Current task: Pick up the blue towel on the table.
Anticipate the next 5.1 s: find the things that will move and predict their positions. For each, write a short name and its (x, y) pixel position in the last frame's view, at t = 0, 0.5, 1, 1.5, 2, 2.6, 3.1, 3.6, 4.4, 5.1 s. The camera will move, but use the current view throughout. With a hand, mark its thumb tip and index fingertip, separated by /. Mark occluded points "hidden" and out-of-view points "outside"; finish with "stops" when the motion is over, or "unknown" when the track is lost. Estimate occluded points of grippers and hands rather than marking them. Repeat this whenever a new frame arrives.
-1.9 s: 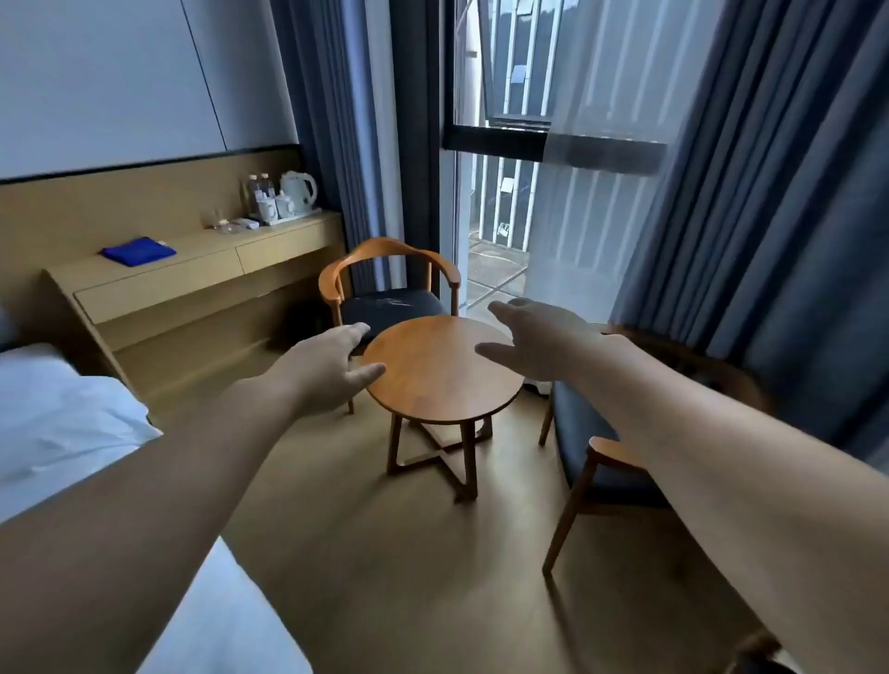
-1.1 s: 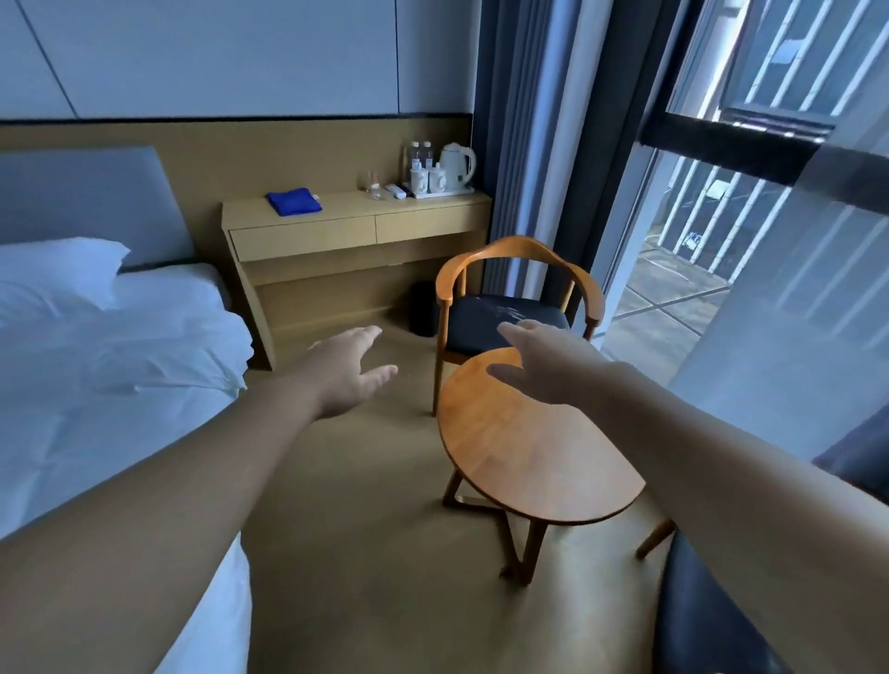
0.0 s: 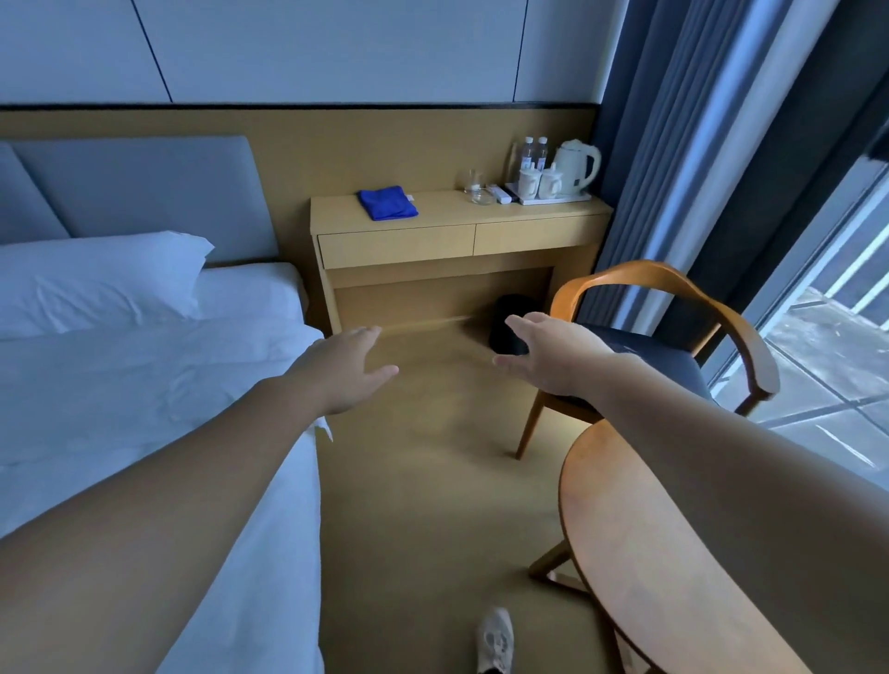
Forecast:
blue towel: (388, 203) (388, 203) (388, 203) (388, 203) (388, 203) (388, 203) (388, 203) (388, 203) (388, 206) (408, 176)
left hand: (396, 363)/(378, 321) (422, 286)/(403, 260) (414, 250)/(398, 231) (362, 210)/(352, 197) (354, 199)/(347, 188) (371, 185)/(361, 180) (365, 184)/(361, 180) (376, 196)/(372, 189) (371, 204)/(370, 198) (398, 181)/(406, 166)
right hand: (492, 355)/(504, 316) (492, 280)/(498, 257) (475, 246)/(480, 229) (413, 213)/(422, 205) (400, 196)/(407, 187) (402, 183)/(402, 178) (394, 193)/(388, 184) (395, 201)/(387, 190) (400, 205)/(398, 204) (417, 185)/(424, 176)

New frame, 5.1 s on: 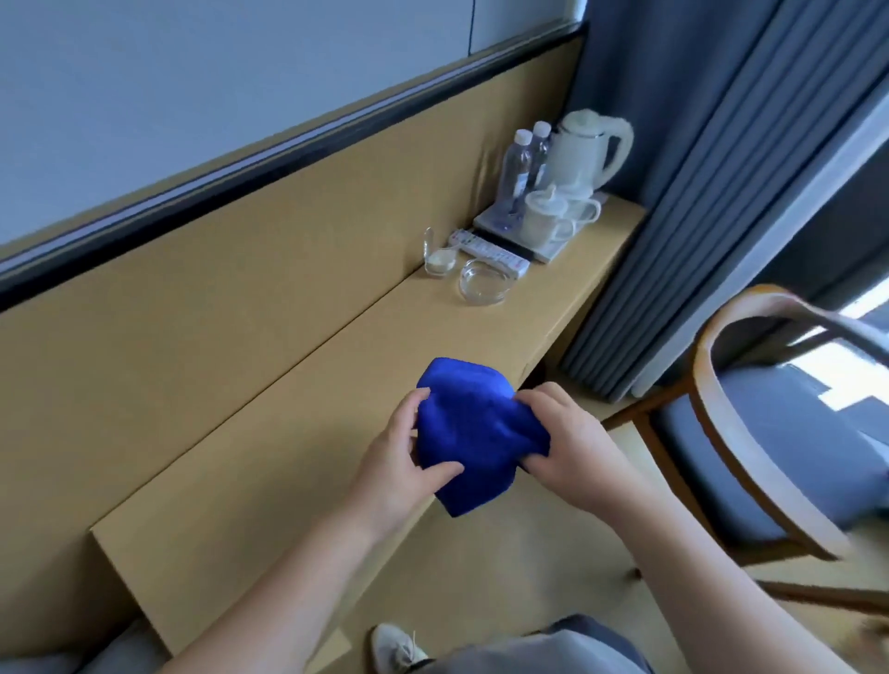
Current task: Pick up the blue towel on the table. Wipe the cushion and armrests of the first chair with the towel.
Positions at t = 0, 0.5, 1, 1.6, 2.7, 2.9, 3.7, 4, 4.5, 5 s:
blue towel: (475, 431) (837, 589) outside outside (757, 375) (717, 399) (707, 402) (698, 404) (702, 461) (696, 447)
left hand: (459, 466)/(434, 390) (790, 540)/(807, 467) outside (873, 428)/outside (729, 382)/(705, 367) stops
right hand: (524, 455)/(508, 404) (855, 633)/(847, 528) outside outside (769, 377)/(767, 367) (725, 414)/(720, 397) (698, 416)/(686, 380) (683, 410)/(681, 386) (710, 490)/(684, 454) (717, 464)/(692, 441)

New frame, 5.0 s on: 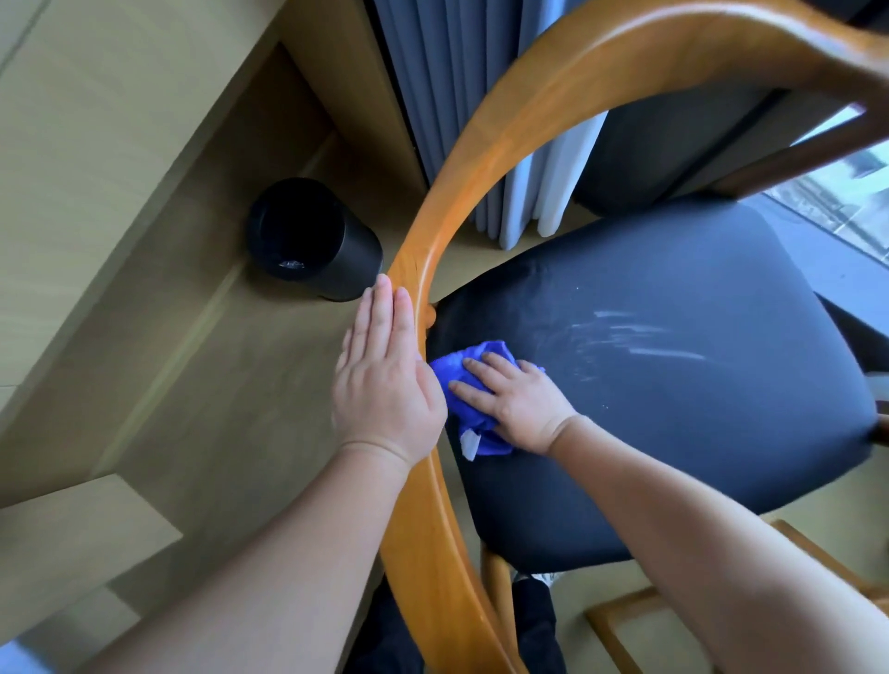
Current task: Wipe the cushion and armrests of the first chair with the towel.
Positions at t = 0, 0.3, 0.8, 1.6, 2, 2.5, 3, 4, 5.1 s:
blue towel: (478, 393) (526, 298) (524, 311) (525, 504) (570, 349) (548, 515) (577, 478) (624, 516) (549, 249)
left hand: (413, 351)/(398, 290) (418, 352)/(399, 288) (421, 354)/(408, 289) (460, 375)/(470, 322) (465, 382)/(480, 337) (471, 406)/(493, 381) (475, 399)/(491, 378) (474, 394)/(485, 377) (460, 272)/(439, 283)
right hand: (501, 426)/(465, 388) (508, 322)/(514, 266) (496, 346)/(511, 300) (547, 552)/(513, 499) (548, 388)/(568, 339) (542, 555)/(543, 506) (560, 511)/(578, 465) (597, 574)/(618, 516) (528, 285)/(544, 229)

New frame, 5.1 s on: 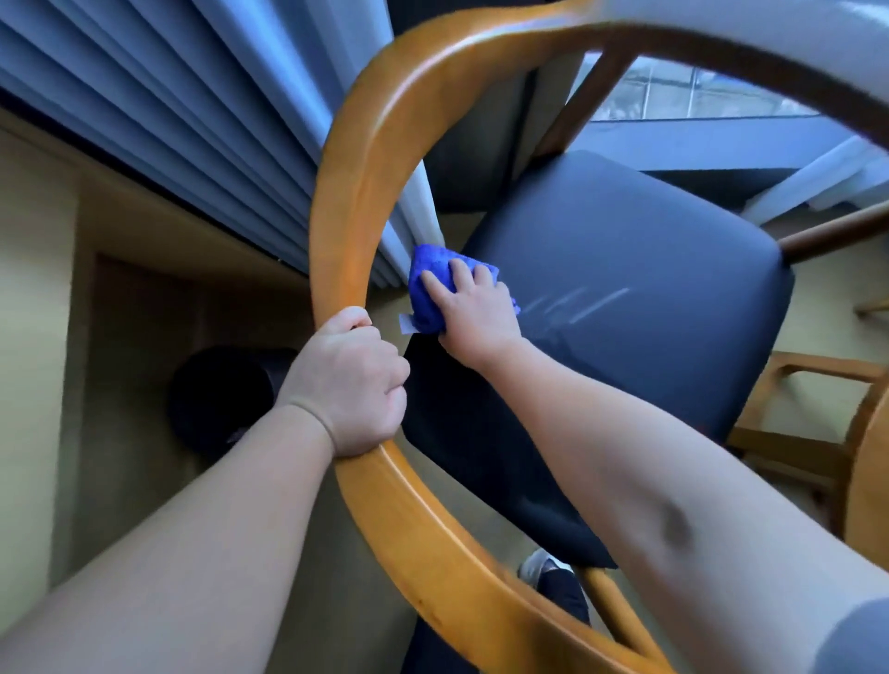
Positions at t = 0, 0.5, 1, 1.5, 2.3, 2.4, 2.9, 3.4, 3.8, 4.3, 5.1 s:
blue towel: (449, 288) (506, 314) (701, 425) (515, 300) (585, 302) (626, 320) (721, 415) (687, 397) (611, 312) (510, 232) (622, 272)
left hand: (388, 375)/(377, 394) (388, 371)/(372, 394) (395, 375)/(372, 396) (393, 374)/(372, 394) (395, 374)/(374, 394) (395, 375)/(374, 396) (398, 374)/(375, 395) (401, 382)/(379, 399) (425, 176)/(417, 179) (495, 67)/outside (534, 50)/outside
right hand: (452, 327)/(433, 274) (516, 351)/(494, 307) (676, 469)/(712, 410) (516, 356)/(519, 300) (587, 343)/(582, 292) (628, 366)/(634, 312) (695, 448)/(740, 410) (659, 437)/(700, 387) (588, 353)/(625, 298) (502, 302)/(505, 249) (607, 337)/(612, 288)

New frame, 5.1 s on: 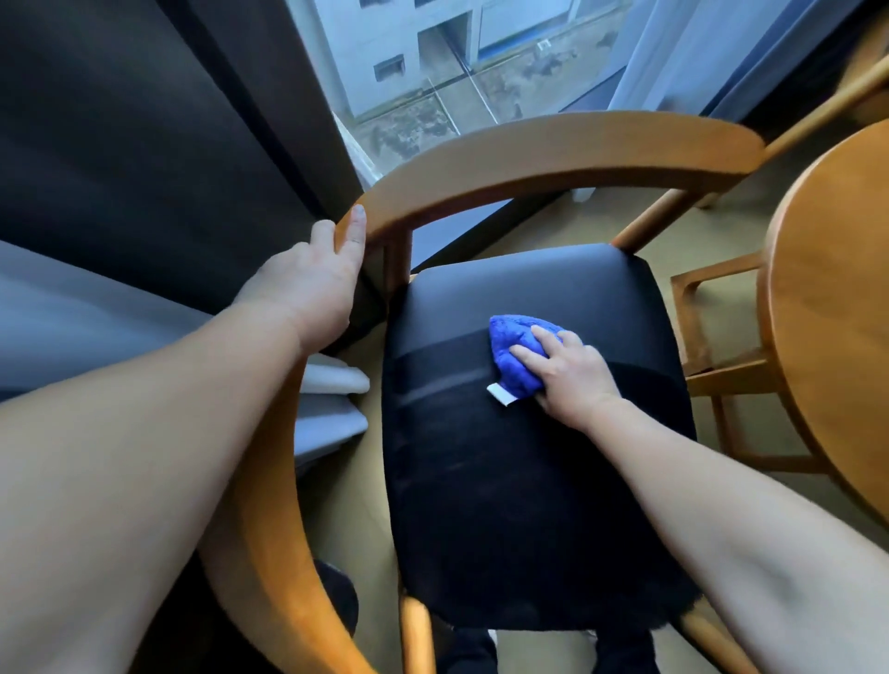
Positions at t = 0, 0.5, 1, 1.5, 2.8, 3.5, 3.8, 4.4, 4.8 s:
blue towel: (522, 352) (638, 334) (419, 417) (619, 360) (495, 307) (610, 280) (427, 318) (566, 262) (607, 279)
left hand: (328, 281)/(349, 200) (348, 268)/(379, 184) (354, 261)/(393, 177) (363, 258)/(394, 176) stops
right hand: (549, 414)/(525, 369) (630, 376)/(642, 327) (423, 468)/(404, 433) (615, 412)/(615, 356) (504, 341)/(496, 291) (596, 318)/(622, 274) (414, 350)/(409, 307) (565, 287)/(568, 250) (598, 314)/(617, 272)

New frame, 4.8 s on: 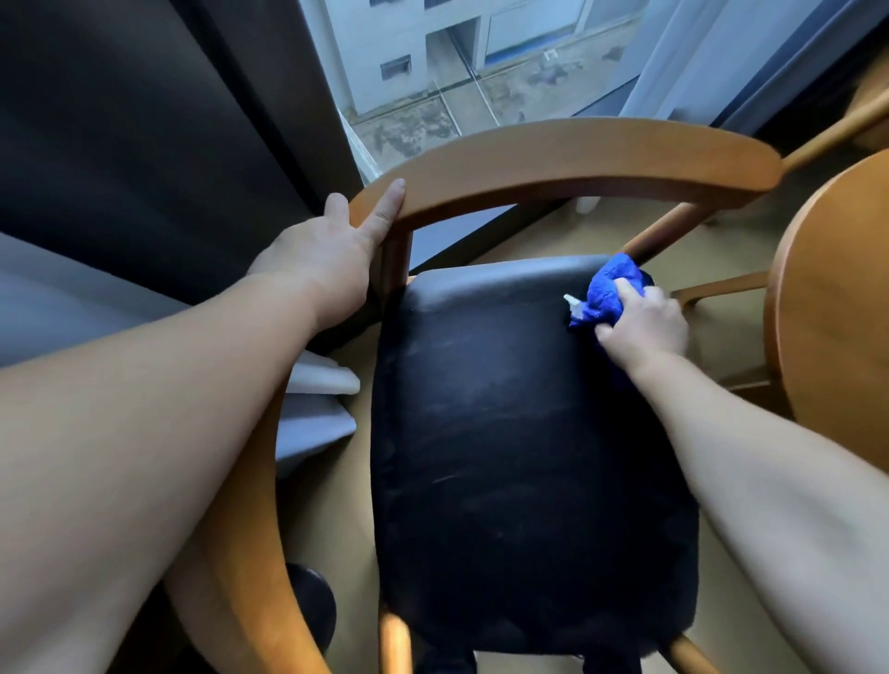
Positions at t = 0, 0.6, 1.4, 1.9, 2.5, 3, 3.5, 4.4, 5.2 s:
blue towel: (610, 290) (569, 440) outside outside outside outside outside outside outside
left hand: (354, 253)/(397, 171) (288, 354)/(298, 259) outside outside outside outside outside outside outside
right hand: (599, 327)/(620, 284) (575, 475)/(571, 416) outside outside outside outside outside outside outside

